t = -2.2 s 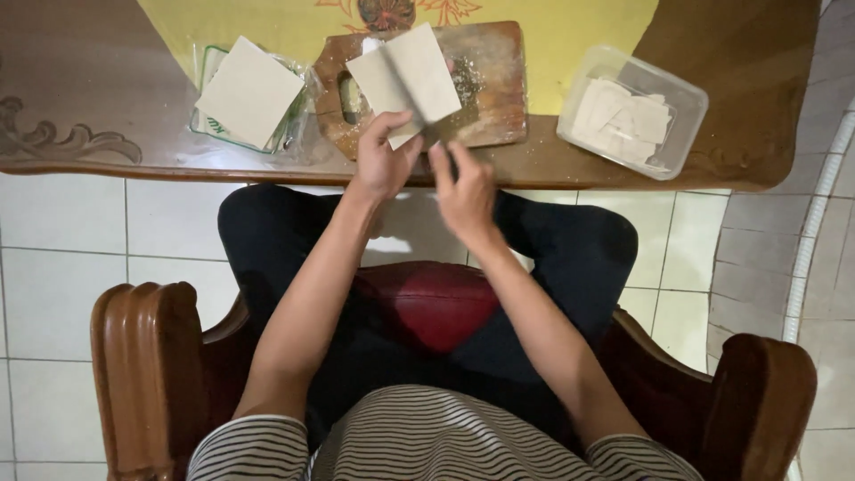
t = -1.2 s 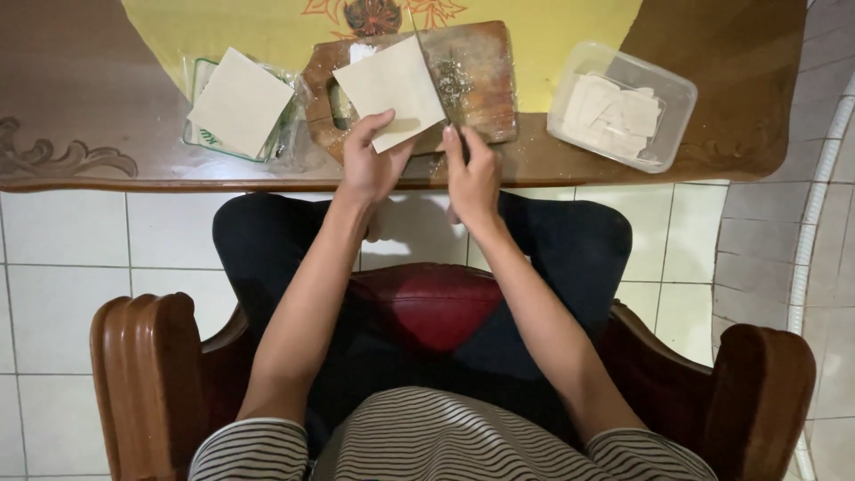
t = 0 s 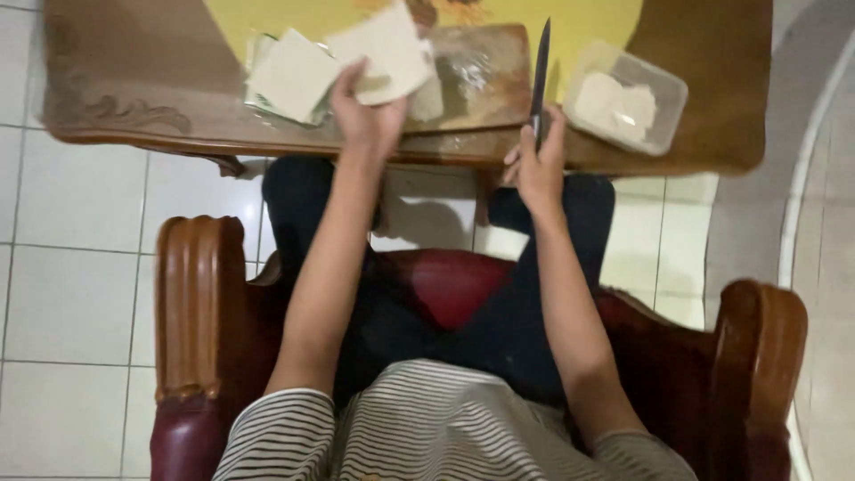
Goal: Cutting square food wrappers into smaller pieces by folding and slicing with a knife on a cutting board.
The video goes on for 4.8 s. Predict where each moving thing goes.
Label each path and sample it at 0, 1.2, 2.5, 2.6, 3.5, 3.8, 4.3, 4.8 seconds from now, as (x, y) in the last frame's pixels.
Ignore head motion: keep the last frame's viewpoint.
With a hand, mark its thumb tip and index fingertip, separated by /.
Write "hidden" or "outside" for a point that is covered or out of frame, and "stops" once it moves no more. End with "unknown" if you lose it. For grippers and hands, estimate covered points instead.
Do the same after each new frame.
kitchen knife with dark handle: (538, 98) (488, 111) (525, 94) (523, 99) (505, 116) (472, 114) (481, 107) (461, 134)
pale square dough wrapper: (382, 55) (330, 68) (344, 59) (344, 57) (329, 57) (335, 59) (347, 60) (351, 61)
left hand: (364, 65)/(379, 36) (324, 58)/(309, 37) (342, 64)/(313, 26) (341, 64)/(312, 25) (323, 67)/(295, 36) (325, 68)/(305, 33) (326, 63)/(326, 50) (328, 58)/(330, 50)
right hand: (528, 127)/(536, 110) (495, 137)/(492, 114) (524, 120)/(526, 107) (523, 126)/(524, 114) (504, 138)/(508, 113) (473, 138)/(475, 115) (484, 132)/(479, 102) (457, 165)/(458, 135)

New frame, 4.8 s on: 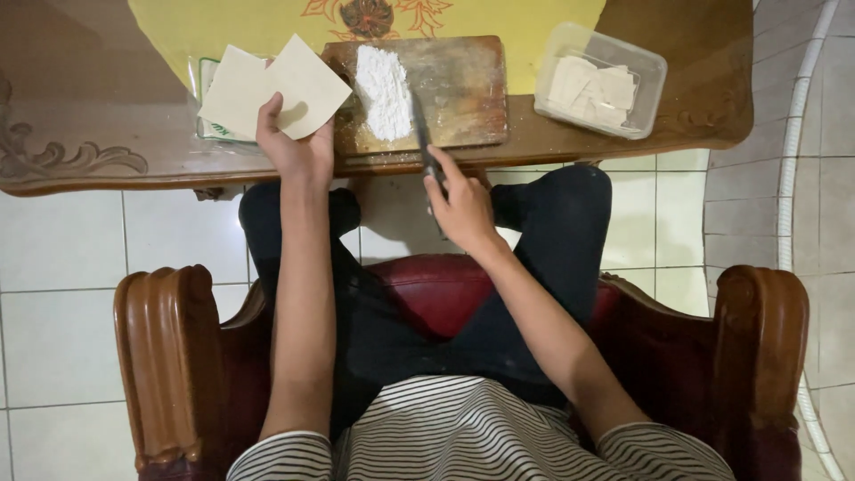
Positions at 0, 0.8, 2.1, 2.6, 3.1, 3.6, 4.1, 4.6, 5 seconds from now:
kitchen knife with dark handle: (425, 147) (437, 148) (424, 149) (514, 110) (491, 116) (450, 128) (424, 133) (454, 117) (483, 122)
pale square dough wrapper: (298, 87) (297, 86) (323, 69) (434, 80) (465, 95) (455, 97) stops
left hand: (271, 89)/(275, 76) (280, 87)/(281, 79) (331, 90)/(294, 71) (433, 101)/(383, 62) (444, 119)/(434, 58) (357, 94)/(336, 46) (318, 88)/(314, 51) (401, 114)/(406, 74) (450, 146)/(465, 110)
right hand: (425, 180)/(423, 148) (436, 187)/(432, 156) (425, 180)/(423, 149) (507, 135)/(523, 104) (487, 141)/(499, 105) (448, 159)/(453, 125) (423, 163)/(424, 126) (453, 149)/(457, 110) (483, 149)/(486, 115)

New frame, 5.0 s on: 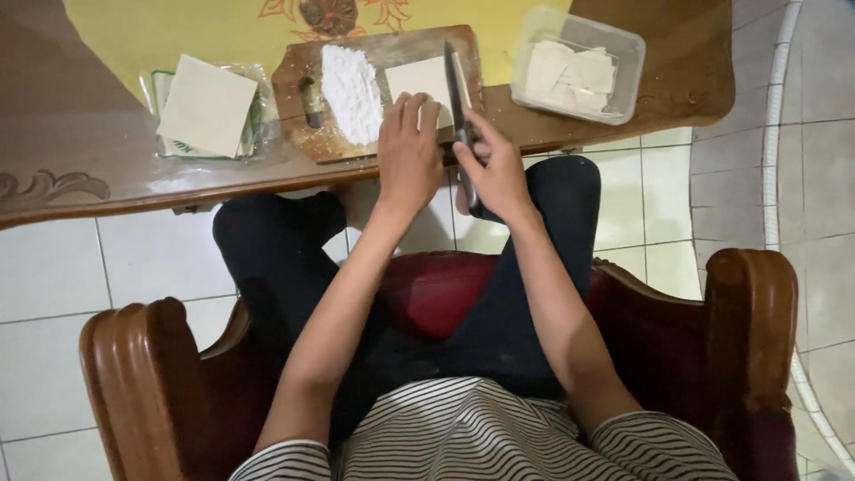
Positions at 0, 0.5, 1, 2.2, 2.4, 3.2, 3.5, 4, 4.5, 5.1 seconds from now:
kitchen knife with dark handle: (458, 118) (453, 117) (444, 115) (442, 111) (441, 110) (441, 115) (441, 105) (443, 118) (440, 103) (441, 109)
left hand: (427, 144)/(438, 106) (399, 131)/(429, 99) (422, 137)/(432, 92) stops
right hand: (460, 146)/(462, 110) (453, 145)/(454, 108) (446, 147)/(446, 112) (443, 151)/(442, 111) (441, 150)/(442, 112) (440, 154)/(440, 114) (441, 144)/(441, 103) (444, 156)/(443, 117) (440, 138)/(441, 100) (441, 147)/(443, 105)

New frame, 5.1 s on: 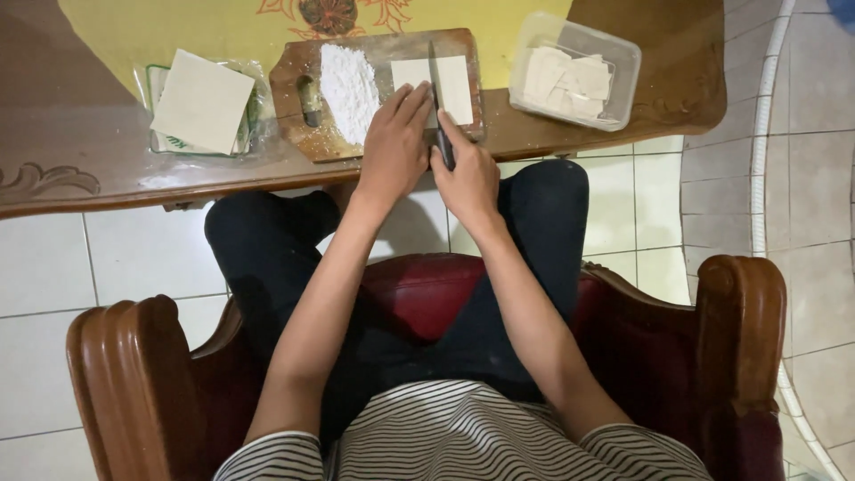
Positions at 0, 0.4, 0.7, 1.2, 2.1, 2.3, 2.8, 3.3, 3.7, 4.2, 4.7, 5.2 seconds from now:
kitchen knife with dark handle: (438, 112) (437, 116) (438, 121) (438, 113) (438, 112) (439, 113) (440, 131) (443, 156) (439, 115) (442, 148) (439, 131) (443, 161)
left hand: (418, 139)/(431, 95) (418, 142)/(430, 109) (417, 142)/(430, 112) (418, 137)/(431, 108) (421, 133)/(430, 106) (422, 139)/(436, 116) (419, 145)/(433, 125) stops
right hand: (438, 150)/(440, 109) (436, 156)/(438, 116) (436, 159)/(438, 122) (436, 151)/(439, 111) (436, 151)/(439, 111) (435, 153)/(437, 114) (435, 180)/(439, 138) (438, 202)/(441, 162) (434, 156)/(436, 118) (442, 191)/(444, 150) (442, 175)/(441, 136) (441, 205)/(446, 166)

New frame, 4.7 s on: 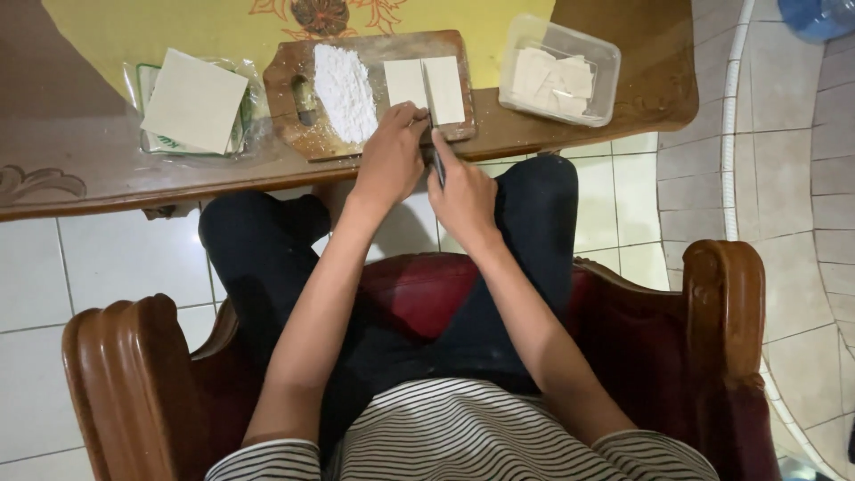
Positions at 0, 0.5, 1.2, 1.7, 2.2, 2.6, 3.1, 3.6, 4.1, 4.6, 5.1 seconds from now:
kitchen knife with dark handle: (433, 128) (437, 158) (436, 146) (431, 112) (438, 158) (431, 107) (439, 166) (432, 110) (475, 131) (467, 132) (456, 134)
left hand: (410, 154)/(424, 126) (411, 148)/(426, 121) (410, 150)/(425, 126) (413, 150)/(426, 126) (409, 153)/(425, 125) (413, 149)/(428, 125) (410, 154)/(425, 125) (413, 149)/(427, 124) (409, 133)/(419, 98) (416, 136)/(425, 112) (415, 124)/(409, 94)
right hand: (437, 171)/(435, 133) (436, 202)/(441, 162) (437, 190)/(436, 154) (433, 156)/(432, 117) (439, 201)/(439, 165) (432, 146)/(430, 111) (439, 212)/(441, 174) (432, 149)/(432, 112) (472, 166)/(477, 133) (475, 168)/(473, 136) (465, 168)/(462, 135)

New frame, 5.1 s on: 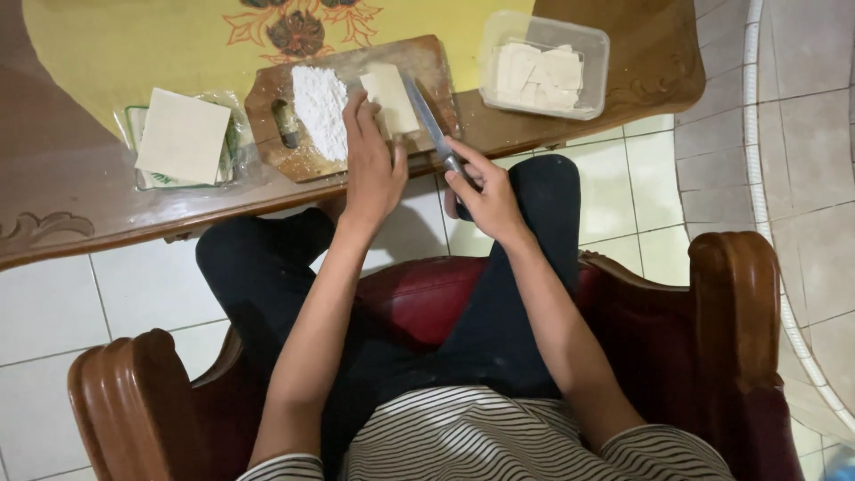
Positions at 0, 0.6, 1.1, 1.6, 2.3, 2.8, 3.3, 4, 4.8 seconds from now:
kitchen knife with dark handle: (440, 142) (455, 130) (459, 129) (457, 130) (453, 132) (454, 134) (451, 133) (438, 126) (419, 143)
pale square dough wrapper: (389, 100) (388, 100) (396, 102) (413, 114) stops
left hand: (394, 136)/(384, 108) (426, 121)/(386, 88) (413, 135)/(404, 95) (402, 150)/(412, 106) (410, 139)/(401, 107) (411, 138)/(401, 108) (410, 139)/(402, 111) (425, 171)/(402, 119) (428, 174)/(405, 119)
right hand: (452, 175)/(445, 141) (459, 161)/(462, 127) (465, 158)/(465, 131) (465, 165)/(462, 136) (461, 170)/(457, 136) (455, 172)/(452, 135) (456, 169)/(451, 134) (444, 170)/(444, 127) (436, 185)/(423, 146)

